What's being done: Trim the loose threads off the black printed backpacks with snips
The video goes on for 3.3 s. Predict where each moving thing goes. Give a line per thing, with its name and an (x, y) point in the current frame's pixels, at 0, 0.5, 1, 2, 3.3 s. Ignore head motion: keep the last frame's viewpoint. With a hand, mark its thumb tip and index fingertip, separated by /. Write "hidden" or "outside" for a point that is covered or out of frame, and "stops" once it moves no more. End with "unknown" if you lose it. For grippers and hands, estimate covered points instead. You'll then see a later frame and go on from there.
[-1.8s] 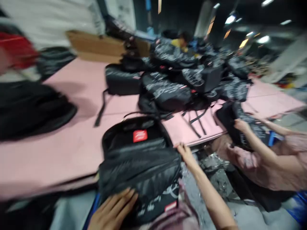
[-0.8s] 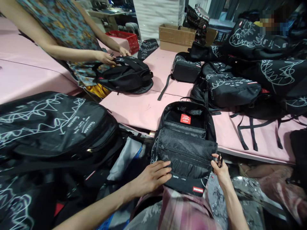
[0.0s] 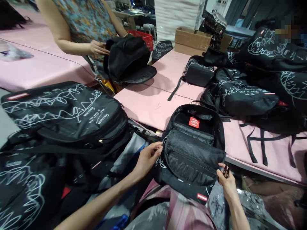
left hand: (162, 149)/(164, 145) (168, 148)/(168, 146) (164, 156)/(169, 144) (192, 151)/(198, 152) (178, 140)/(181, 136)
right hand: (217, 169)/(218, 164) (217, 169)/(218, 165) (217, 170)/(218, 165) (209, 136)/(205, 133) (194, 135)/(193, 138)

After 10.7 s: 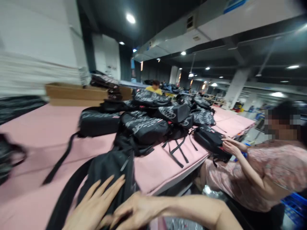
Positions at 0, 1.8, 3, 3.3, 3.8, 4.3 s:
black backpack with white scribble print: (108, 182) outside (114, 220) outside outside outside
small black thread snips: hidden hidden (156, 211) outside outside outside
left hand: (108, 205)/(125, 185) outside unknown
right hand: outside outside (147, 223)/(144, 206) outside outside outside

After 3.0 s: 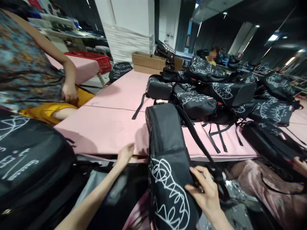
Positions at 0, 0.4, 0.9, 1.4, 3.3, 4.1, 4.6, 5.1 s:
black backpack with white scribble print: (169, 165) (157, 171) (161, 176) (163, 173) (180, 138) (175, 132) (180, 131) (185, 134)
small black thread snips: (201, 181) (181, 181) (170, 185) (184, 194) hidden (217, 103) (217, 104) (219, 105)
right hand: (191, 183)/(191, 170) (177, 181)/(168, 171) (179, 189)/(167, 185) (174, 200)/(171, 194) unknown

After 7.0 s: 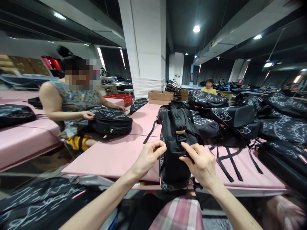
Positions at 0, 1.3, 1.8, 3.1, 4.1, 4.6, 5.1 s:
black backpack with white scribble print: (176, 150) (173, 148) (172, 150) (173, 150) (173, 151) (172, 150) (170, 149)
small black thread snips: (185, 154) (177, 147) (176, 144) (187, 136) (186, 136) (192, 135) (193, 137)
left hand: (168, 146)/(163, 153) (167, 138)/(166, 140) (162, 137)/(163, 144) (171, 139)/(172, 134) (172, 134)/(172, 138) (162, 130)/(161, 139) (158, 129)/(161, 130)
right hand: (181, 155)/(182, 145) (181, 149)/(181, 149) (179, 146)/(179, 144) (188, 137)/(186, 130) (187, 137)/(188, 137) (189, 134)/(191, 134) (190, 136)/(190, 136)

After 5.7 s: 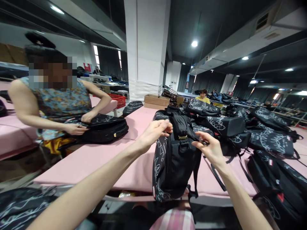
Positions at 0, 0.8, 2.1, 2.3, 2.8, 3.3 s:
black backpack with white scribble print: (176, 158) (181, 162) (188, 170) (191, 170) (192, 173) (193, 174)
small black thread snips: (202, 142) (215, 133) (223, 160) (218, 160) (219, 164) (210, 163)
left hand: (172, 123)/(173, 129) (179, 118)/(181, 115) (174, 147)/(177, 145) (182, 148)/(185, 144) (201, 158)/(196, 159) (203, 152)/(198, 158)
right hand: (193, 140)/(195, 134) (209, 131)/(209, 136) (214, 156)/(210, 157) (211, 159)/(209, 154) (214, 164)/(213, 156) (212, 166)/(208, 164)

